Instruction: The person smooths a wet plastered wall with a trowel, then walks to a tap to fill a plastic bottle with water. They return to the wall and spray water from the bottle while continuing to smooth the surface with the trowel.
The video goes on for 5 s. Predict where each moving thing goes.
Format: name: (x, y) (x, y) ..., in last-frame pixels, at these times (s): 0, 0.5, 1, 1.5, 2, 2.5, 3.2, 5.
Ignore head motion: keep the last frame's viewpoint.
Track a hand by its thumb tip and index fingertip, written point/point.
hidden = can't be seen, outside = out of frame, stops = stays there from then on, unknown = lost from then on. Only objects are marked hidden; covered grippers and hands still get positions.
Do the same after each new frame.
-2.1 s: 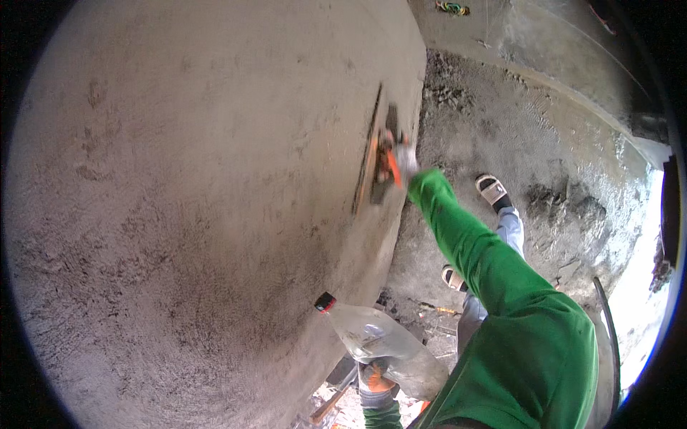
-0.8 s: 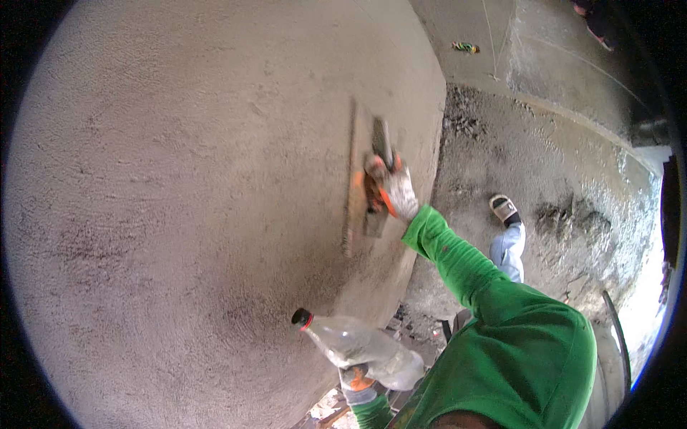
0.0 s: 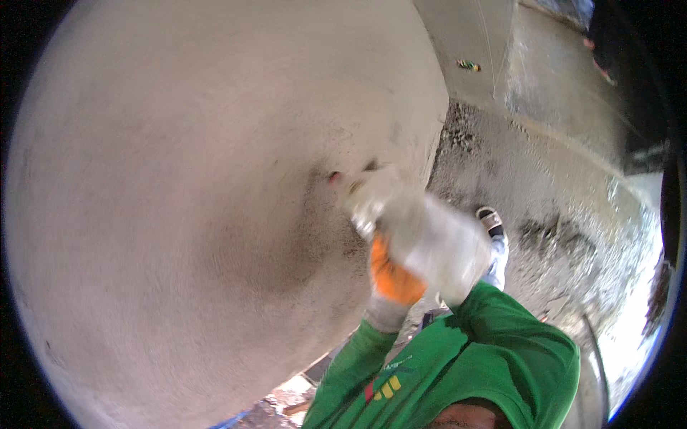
rectangular plastering trowel: (419, 176) (453, 185) (340, 207) (350, 162) (276, 137) (342, 173) (336, 140) (370, 186)
clear plastic bottle: (416, 231) (436, 80) (355, 302) (343, 329) (347, 324) (348, 318) (338, 314) (387, 355)
black bottle cap: (335, 178) (312, 120) (275, 256) (278, 280) (276, 280) (274, 269) (259, 263) (332, 335)
left hand: (377, 238)/(405, 210) (382, 95)/(411, 44) (336, 330)/(342, 307) (328, 342)/(331, 323) (330, 338)/(334, 321) (336, 337)/(339, 319) (324, 337)/(324, 311) (381, 370)/(382, 357)
right hand: (396, 220)/(384, 223) (478, 147)/(465, 151) (362, 180)/(348, 183) (365, 159)/(349, 162) (295, 167)/(295, 156) (355, 151)/(347, 155) (327, 135)/(320, 138) (369, 191)/(372, 177)

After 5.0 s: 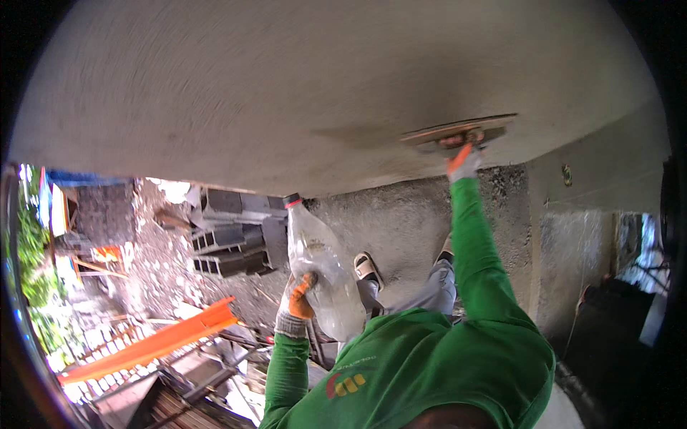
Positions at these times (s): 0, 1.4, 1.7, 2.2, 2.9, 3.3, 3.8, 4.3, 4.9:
rectangular plastering trowel: (459, 134) (498, 309) (501, 334) (468, 348) (474, 337) (485, 319) (498, 312) (492, 288) (425, 193)
clear plastic bottle: (322, 270) (397, 190) (352, 189) (303, 202) (260, 229) (268, 220) (356, 203) (345, 213) (331, 231)
black bottle cap: (291, 198) (340, 159) (307, 178) (266, 193) (220, 198) (224, 197) (305, 183) (301, 196) (301, 202)
left hand: (304, 279)/(313, 266) (366, 179)/(389, 166) (324, 183)/(345, 169) (279, 199)/(294, 186) (231, 219)/(252, 197) (242, 217)/(260, 195) (325, 197)/(351, 179) (322, 208)/(348, 192) (315, 221)/(329, 211)
right hand: (458, 136)/(465, 131) (494, 316)/(503, 309) (490, 331)/(501, 324) (472, 340)/(486, 333) (469, 344)/(483, 338) (481, 329)/(499, 317) (492, 316)/(512, 304) (486, 290)/(498, 277) (417, 207)/(430, 192)

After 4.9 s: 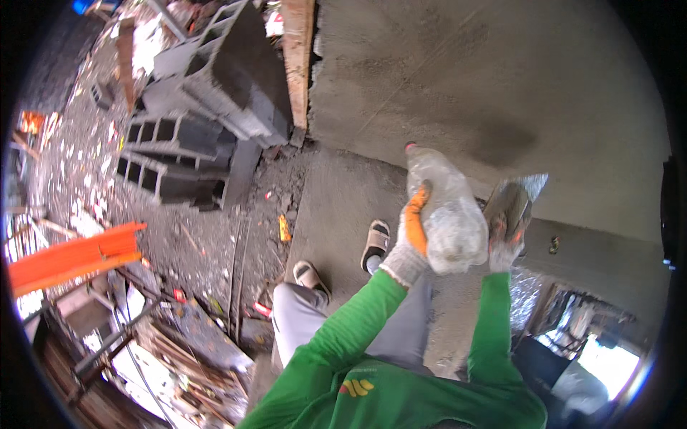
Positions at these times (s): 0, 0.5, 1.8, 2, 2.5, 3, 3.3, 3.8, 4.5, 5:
rectangular plastering trowel: (511, 210) (427, 123) (480, 55) (538, 125) (425, 238) (415, 232) (415, 232) (415, 232) hidden hidden
clear plastic bottle: (445, 209) (334, 207) (330, 179) (329, 184) (321, 188) (444, 214) (450, 343) (268, 359) outside outside
black bottle cap: (411, 145) (338, 149) (337, 119) (339, 125) (345, 135) (491, 190) (494, 326) (295, 378) outside outside
left hand: (430, 184)/(447, 181) (318, 198)/(331, 193) (317, 175)/(320, 166) (318, 178)/(323, 169) (320, 183)/(318, 180) (443, 211)/(440, 207) (456, 287)/(445, 285) (430, 264)/(427, 258) outside outside
right hand: (502, 220)/(517, 212) (417, 132)/(444, 121) (480, 79)/(504, 73) (559, 132)/(562, 128) (434, 235)/(430, 238) (458, 260)/(464, 248) (438, 349)/(448, 345) (273, 360)/(258, 364) outside outside

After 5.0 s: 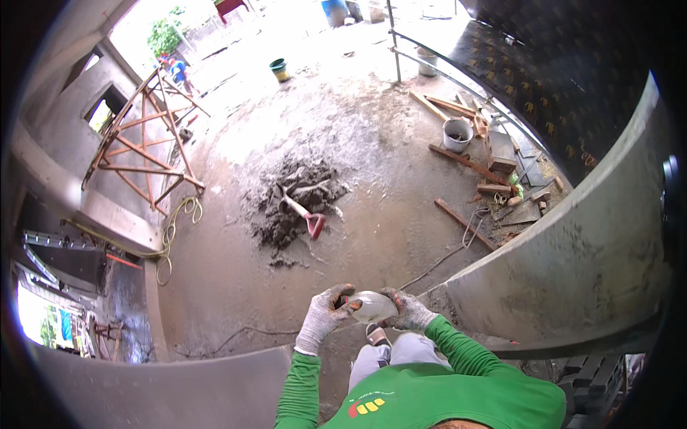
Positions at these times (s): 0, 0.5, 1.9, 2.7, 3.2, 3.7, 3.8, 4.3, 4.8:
clear plastic bottle: (371, 307) (398, 169) (360, 34) (367, 13) (370, 1) (393, 1) (400, 3) (418, 6) (430, 1)
black bottle cap: (343, 304) (369, 165) (351, 29) (362, 9) hidden hidden hidden hidden hidden
left hand: (358, 304)/(351, 288) (381, 167)/(374, 159) (354, 29)/(352, 29) (363, 9)/(362, 10) outside outside outside/(396, 1) (417, 3)/(418, 4) outside
right hand: (382, 325)/(383, 294) (460, 162)/(464, 156) (361, 42)/(360, 34) (367, 18)/(370, 13) (369, 4)/(372, 4) (392, 5)/(399, 5) (398, 7)/(404, 7) (415, 8)/(421, 10) (428, 4)/(434, 5)

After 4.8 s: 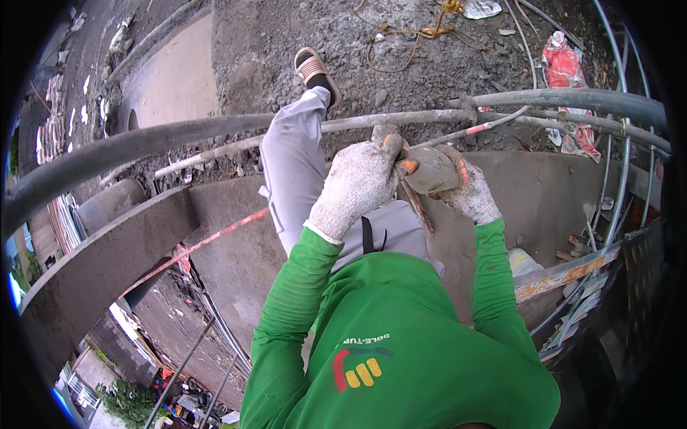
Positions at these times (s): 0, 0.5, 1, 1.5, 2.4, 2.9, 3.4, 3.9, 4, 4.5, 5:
clear plastic bottle: (432, 171) outside outside hidden hidden hidden hidden hidden hidden hidden hidden
left hand: (407, 162)/(394, 149) outside outside unknown
right hand: (433, 191)/(442, 151) (327, 9)/outside outside unknown

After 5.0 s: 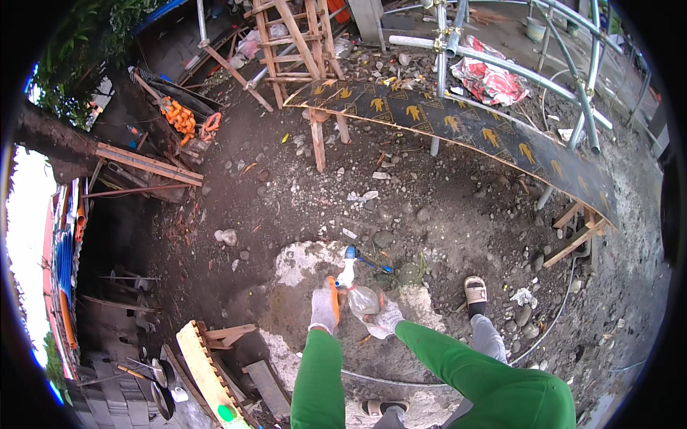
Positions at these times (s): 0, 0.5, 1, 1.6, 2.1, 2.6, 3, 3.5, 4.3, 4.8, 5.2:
left hand: (327, 276)/(337, 291) (339, 279)/(326, 286) (334, 295)/(334, 301) (364, 291)/(357, 301) (360, 296)/(352, 298) (333, 307)/(333, 309) (343, 277)/(334, 297) (350, 275)/(337, 296) stops

